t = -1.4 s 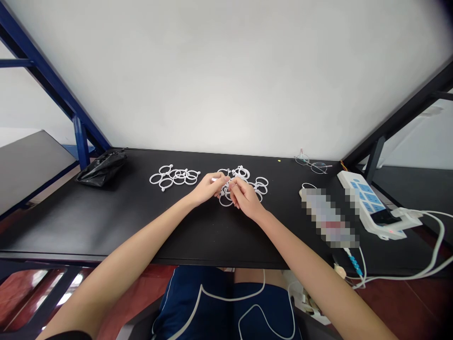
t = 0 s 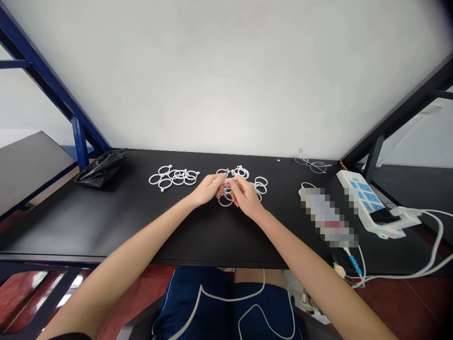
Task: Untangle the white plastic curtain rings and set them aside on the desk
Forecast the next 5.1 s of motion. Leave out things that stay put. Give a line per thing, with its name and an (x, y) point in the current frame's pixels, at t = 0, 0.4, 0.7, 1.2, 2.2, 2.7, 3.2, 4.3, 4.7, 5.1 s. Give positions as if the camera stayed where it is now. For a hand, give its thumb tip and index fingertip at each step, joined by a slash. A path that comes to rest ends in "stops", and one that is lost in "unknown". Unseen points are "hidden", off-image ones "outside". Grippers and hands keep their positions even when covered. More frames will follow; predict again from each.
white plastic curtain ring: (224, 181) (189, 166) (185, 170) hidden hidden (186, 174) stops
white plastic curtain ring: (226, 200) (226, 200) (226, 200) (224, 199) (228, 199) (229, 199) (230, 196) (231, 193) (232, 191) (231, 188)
left hand: (227, 174)/(223, 189) (185, 160)/(196, 167) (173, 165)/(187, 167) (181, 165)/(191, 166) (190, 163)/(200, 167) (217, 181)/(218, 172) (220, 193)/(227, 182) (230, 201)/(233, 188) (230, 200)/(232, 187) (227, 192)/(229, 182)
right hand: (229, 181)/(229, 190) (226, 185)/(229, 192) (226, 185)/(230, 193) (221, 193)/(227, 194) (221, 201)/(218, 204) (223, 198)/(220, 201) (226, 195)/(223, 201) (230, 192)/(225, 195) (232, 189)/(226, 191) (233, 187)/(228, 190)

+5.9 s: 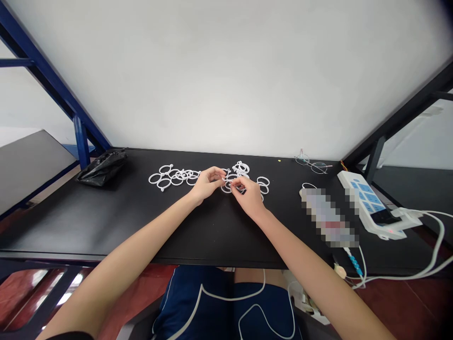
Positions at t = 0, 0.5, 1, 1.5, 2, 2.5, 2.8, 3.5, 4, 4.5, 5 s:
left hand: (226, 183)/(225, 176) (230, 183)/(227, 179) (232, 181)/(230, 181) (232, 177)/(230, 184) (237, 189)/(234, 190) (237, 190)/(234, 190) (237, 192)/(235, 191) (237, 190)/(232, 184) (237, 186)/(235, 184) (236, 185)/(233, 186) (237, 185)/(232, 188)
right hand: (233, 185)/(231, 188) (234, 181)/(233, 180) (235, 179)/(234, 179) (240, 175)/(236, 176) (239, 177)/(235, 180) (232, 181)/(227, 178) (229, 183)/(225, 181) (238, 178)/(232, 184) (240, 176)/(238, 192) (242, 176)/(245, 193) (242, 176)/(247, 193)

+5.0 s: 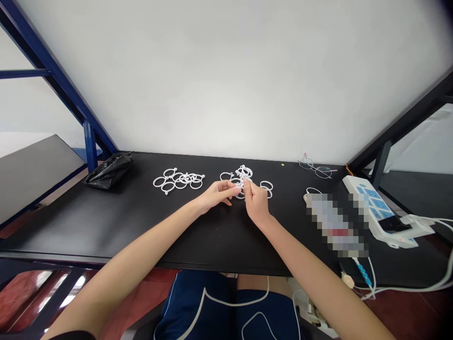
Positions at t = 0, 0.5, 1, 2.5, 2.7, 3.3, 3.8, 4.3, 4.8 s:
white plastic curtain ring: (237, 186) (237, 186) (237, 185) (197, 170) stops
left hand: (240, 190)/(236, 192) (240, 190)/(236, 192) (239, 186)/(238, 191) (198, 170)/(204, 169) (197, 170)/(204, 169) (217, 172)/(219, 173) (229, 191)/(235, 186) (239, 193)/(237, 192) (234, 179)/(232, 182)
right hand: (245, 181)/(250, 198) (245, 181)/(250, 197) (245, 181)/(247, 198) (232, 198)/(231, 198) (235, 196)/(231, 199) (236, 192)/(233, 194) (239, 186)/(237, 191) (238, 186)/(236, 188) (245, 181)/(244, 177)

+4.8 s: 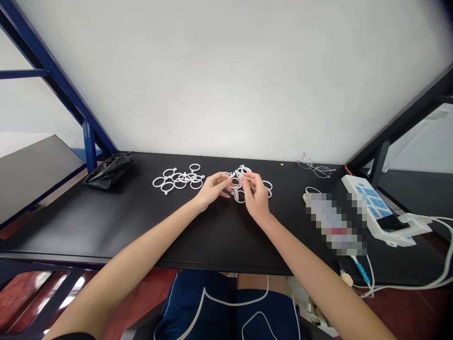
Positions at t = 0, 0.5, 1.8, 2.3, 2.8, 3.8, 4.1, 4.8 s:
white plastic curtain ring: (236, 184) (231, 185) (231, 185) (219, 184) (223, 193) (239, 186) (244, 182) (240, 174)
left hand: (234, 179)/(232, 181) (230, 175)/(230, 177) (231, 177)/(231, 179) (230, 179)/(230, 180) (227, 193)/(230, 183) (228, 179)/(237, 180) (227, 184)/(237, 179) (237, 189)/(236, 180)
right hand: (244, 180)/(243, 176) (236, 187)/(238, 178) (239, 188)/(233, 189) (240, 187)/(234, 187) (242, 186)/(235, 184) (234, 188)/(233, 182) (238, 186)/(236, 182) (243, 180)/(243, 182)

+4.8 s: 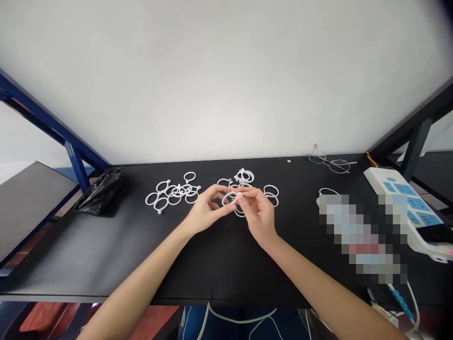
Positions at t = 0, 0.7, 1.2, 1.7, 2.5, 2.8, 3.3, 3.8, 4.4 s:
white plastic curtain ring: (231, 198) (228, 200) (229, 199) (200, 180) (196, 185) stops
white plastic curtain ring: (224, 183) (224, 183) (224, 183) (224, 183) (224, 183) (224, 183) (224, 183) (224, 184) (214, 190)
left hand: (234, 207)/(232, 194) (232, 209)/(231, 198) (232, 204)/(233, 196) (194, 176)/(203, 184) (184, 188)/(190, 185) (187, 190)/(196, 187) (215, 189)/(218, 182) (226, 202)/(227, 189) (223, 197)/(224, 203)
right hand: (239, 198)/(240, 200) (242, 199)/(244, 212) (243, 196)/(247, 211) (248, 195)/(241, 203) (247, 196)/(241, 203) (247, 196)/(242, 203) (256, 193)/(256, 183) (258, 193)/(260, 184) (258, 194)/(260, 185)

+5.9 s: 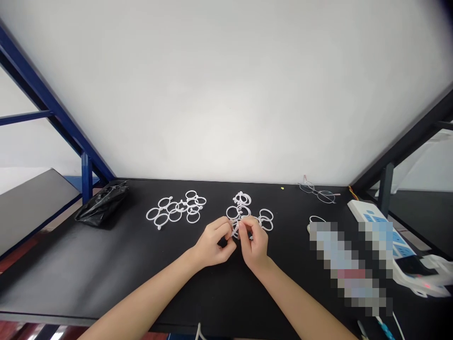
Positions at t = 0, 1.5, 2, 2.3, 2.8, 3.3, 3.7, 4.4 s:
white plastic curtain ring: (233, 228) (225, 236) (225, 237) (226, 237) (226, 236) (213, 221) (194, 211) hidden
left hand: (230, 240)/(225, 244) (223, 231)/(229, 234) (220, 230)/(228, 235) (221, 231)/(229, 237) (221, 232)/(229, 239) (203, 210)/(218, 231) (187, 198)/(199, 209) (180, 202)/(194, 204)
right hand: (242, 225)/(240, 231) (234, 235)/(234, 246) (233, 234)/(236, 248) (234, 234)/(236, 248) (237, 235)/(234, 246) (238, 235)/(234, 244) (238, 235)/(234, 244) (239, 234)/(241, 247)

